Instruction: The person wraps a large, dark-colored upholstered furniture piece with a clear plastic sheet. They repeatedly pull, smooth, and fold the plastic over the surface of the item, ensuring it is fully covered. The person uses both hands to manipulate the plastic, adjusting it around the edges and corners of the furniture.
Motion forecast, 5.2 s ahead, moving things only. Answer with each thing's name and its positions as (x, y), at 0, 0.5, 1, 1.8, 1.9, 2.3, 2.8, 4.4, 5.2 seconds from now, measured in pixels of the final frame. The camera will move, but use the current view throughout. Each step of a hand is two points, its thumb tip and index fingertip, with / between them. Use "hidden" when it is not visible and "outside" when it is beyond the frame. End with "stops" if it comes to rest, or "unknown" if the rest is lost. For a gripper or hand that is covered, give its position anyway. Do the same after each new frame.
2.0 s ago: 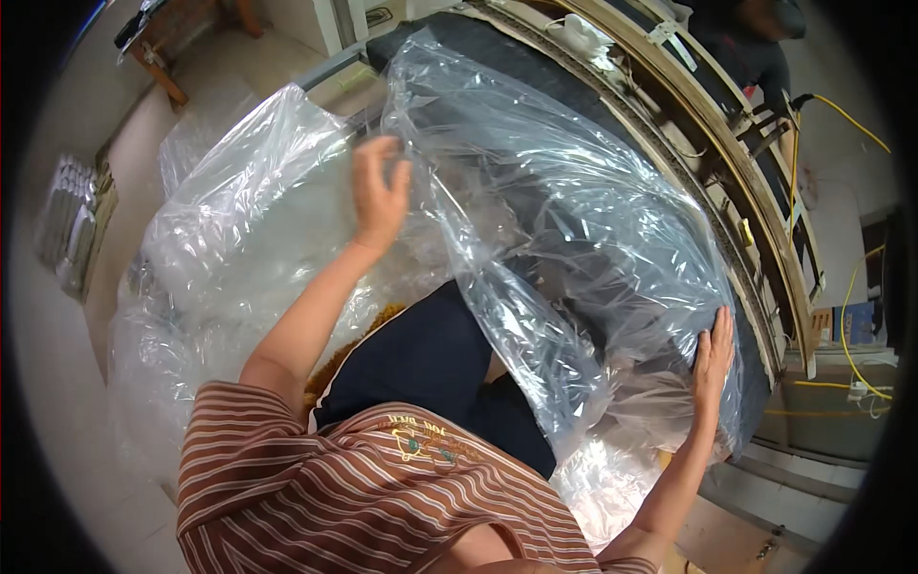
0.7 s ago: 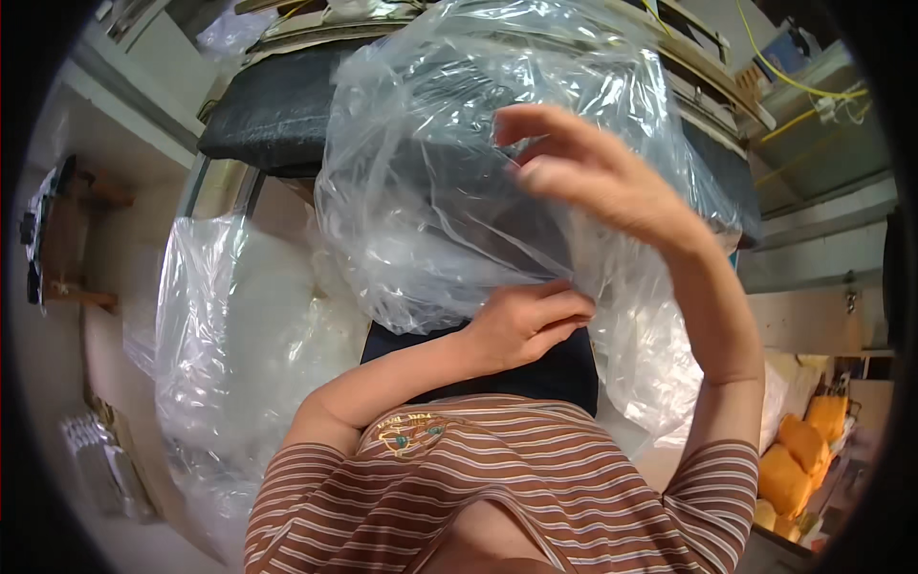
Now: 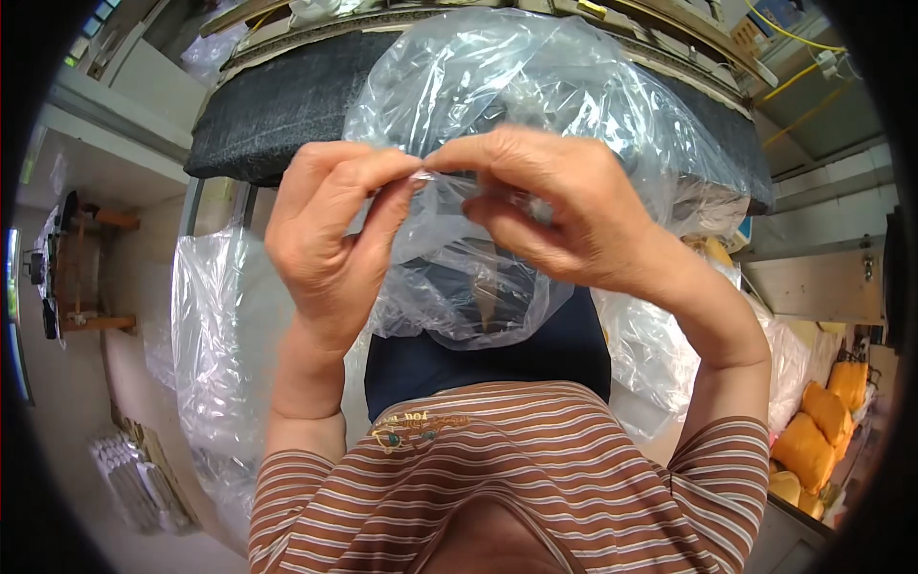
clear plastic sheet: (495, 222) (442, 239) (536, 255) (602, 220) (583, 208) (479, 181) (475, 161) (590, 202) (558, 185)
right hand: (489, 205)/(460, 164) (566, 254)/(577, 229) (765, 440)/(767, 438) (747, 150)/(751, 135) (744, 137)/(745, 123) (741, 91)/(747, 84) (322, 247)/(327, 230) unknown

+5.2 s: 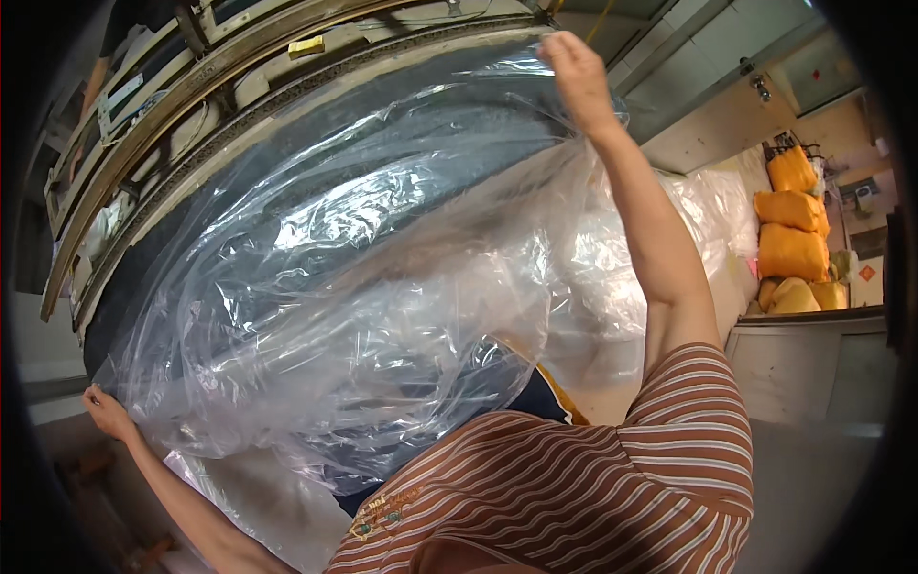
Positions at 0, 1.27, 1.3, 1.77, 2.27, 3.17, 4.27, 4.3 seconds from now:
clear plastic sheet: (373, 273) (315, 309) (325, 307) (301, 275) (286, 286) (374, 304) (504, 236) (498, 230)
left hand: (92, 389)/(90, 391) (81, 393)/(78, 391) (82, 379)/(80, 377) (77, 306)/(78, 306) (71, 331)/(79, 330) (124, 223)/(117, 204) (101, 393)/(108, 388) (101, 398)/(108, 394)
right hand: (538, 48)/(534, 60) outside outside (529, 12)/(533, 13) (541, 7)/(541, 10) (507, 136)/(512, 139) (712, 20)/(713, 14) (694, 18)/(699, 8)

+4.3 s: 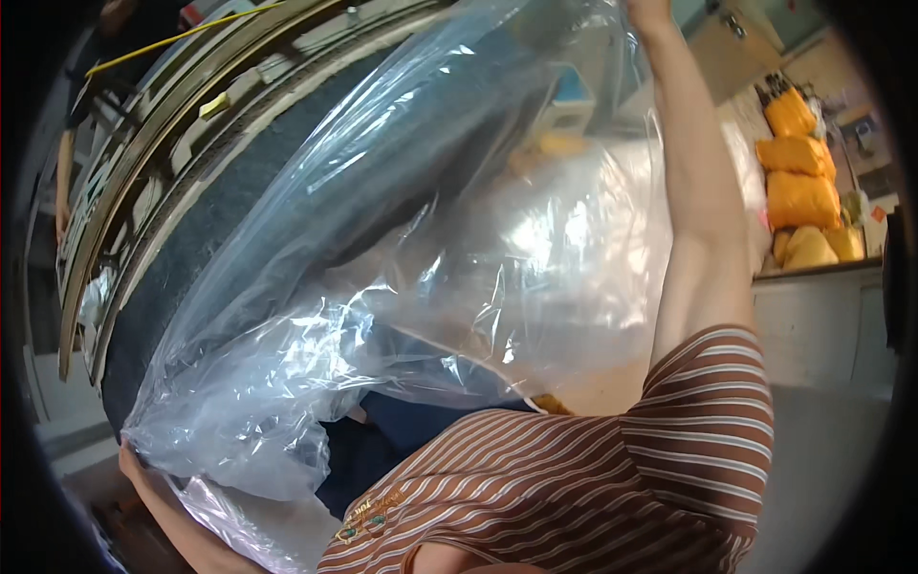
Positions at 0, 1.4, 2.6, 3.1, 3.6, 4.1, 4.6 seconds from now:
clear plastic sheet: (416, 244) (238, 391) (350, 339) (326, 302) (337, 315) (333, 319) (293, 324)
left hand: (124, 439)/(130, 435) (102, 399)/(106, 400) (108, 382)/(107, 380) (117, 435)/(117, 435) (118, 439)/(117, 435) (117, 493)/(115, 487) (112, 478)/(110, 470)
right hand: outside (146, 412)/(150, 403) (722, 10)/outside (454, 60)/(466, 42) (462, 54)/(467, 54) (429, 67)/(436, 61) outside

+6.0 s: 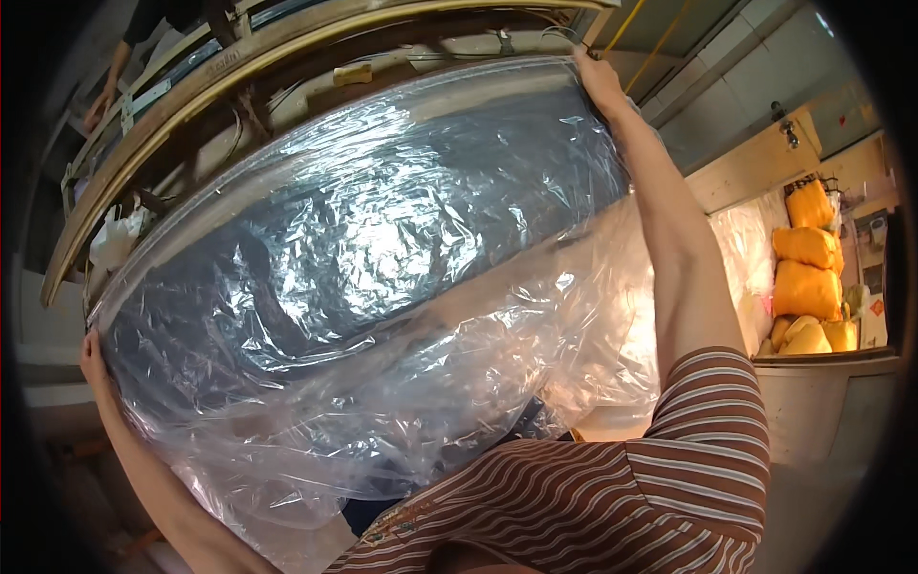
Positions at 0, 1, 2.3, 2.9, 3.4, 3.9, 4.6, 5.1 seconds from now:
clear plastic sheet: (380, 301) (497, 340) (338, 355) (309, 400) (420, 383) (396, 293) (401, 327) (416, 339)
left hand: (81, 341)/(84, 339) (251, 238)/(252, 236) (101, 356)/(102, 356) (98, 349)/(100, 347) (97, 335)/(99, 334) (94, 376)/(95, 376) (100, 405)/(97, 400) (110, 505)/(104, 493)
right hand: (571, 56)/(577, 65) (676, 324)/(679, 324) (572, 67)/(580, 59) (120, 414)/(126, 383) (759, 229)/(720, 181) (625, 253)/(614, 250) (498, 197)/(502, 163) (522, 129)/(527, 118)

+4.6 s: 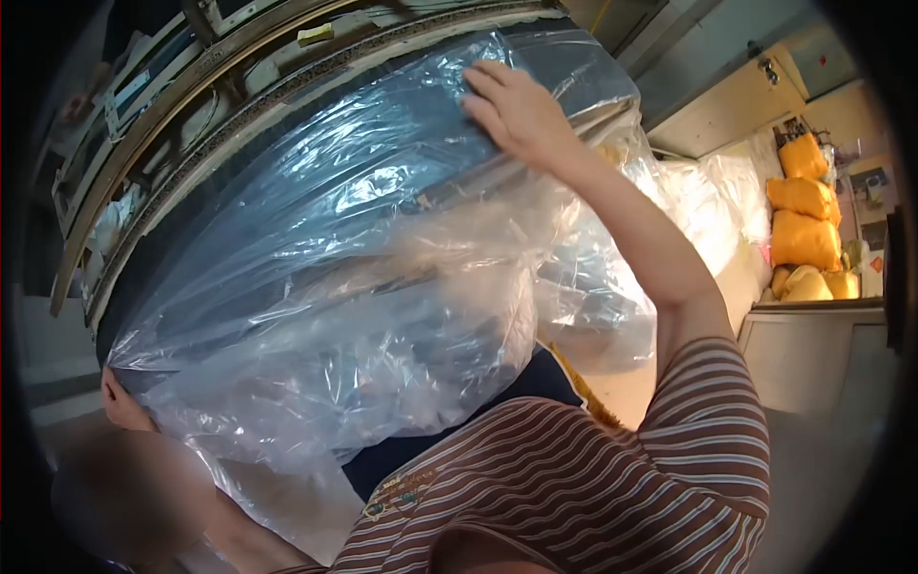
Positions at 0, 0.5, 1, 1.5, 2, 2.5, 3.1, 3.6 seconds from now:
clear plastic sheet: (387, 258) (399, 265) (369, 255) (348, 248) (349, 243) (349, 248) (384, 289) (478, 256)
left hand: (107, 375)/(105, 372) (115, 474)/(110, 464) (102, 444)/(100, 432) (91, 307)/(92, 306) (89, 318)/(95, 321) (59, 389)/(61, 380) (135, 485)/(124, 481) (420, 141)/(413, 119)
right hand: (467, 118)/(471, 91) (492, 63)/(497, 54) outside (492, 6)/(497, 8) outside/(523, 2) (490, 20)/(488, 31) (436, 127)/(420, 115) (494, 179)/(467, 136)

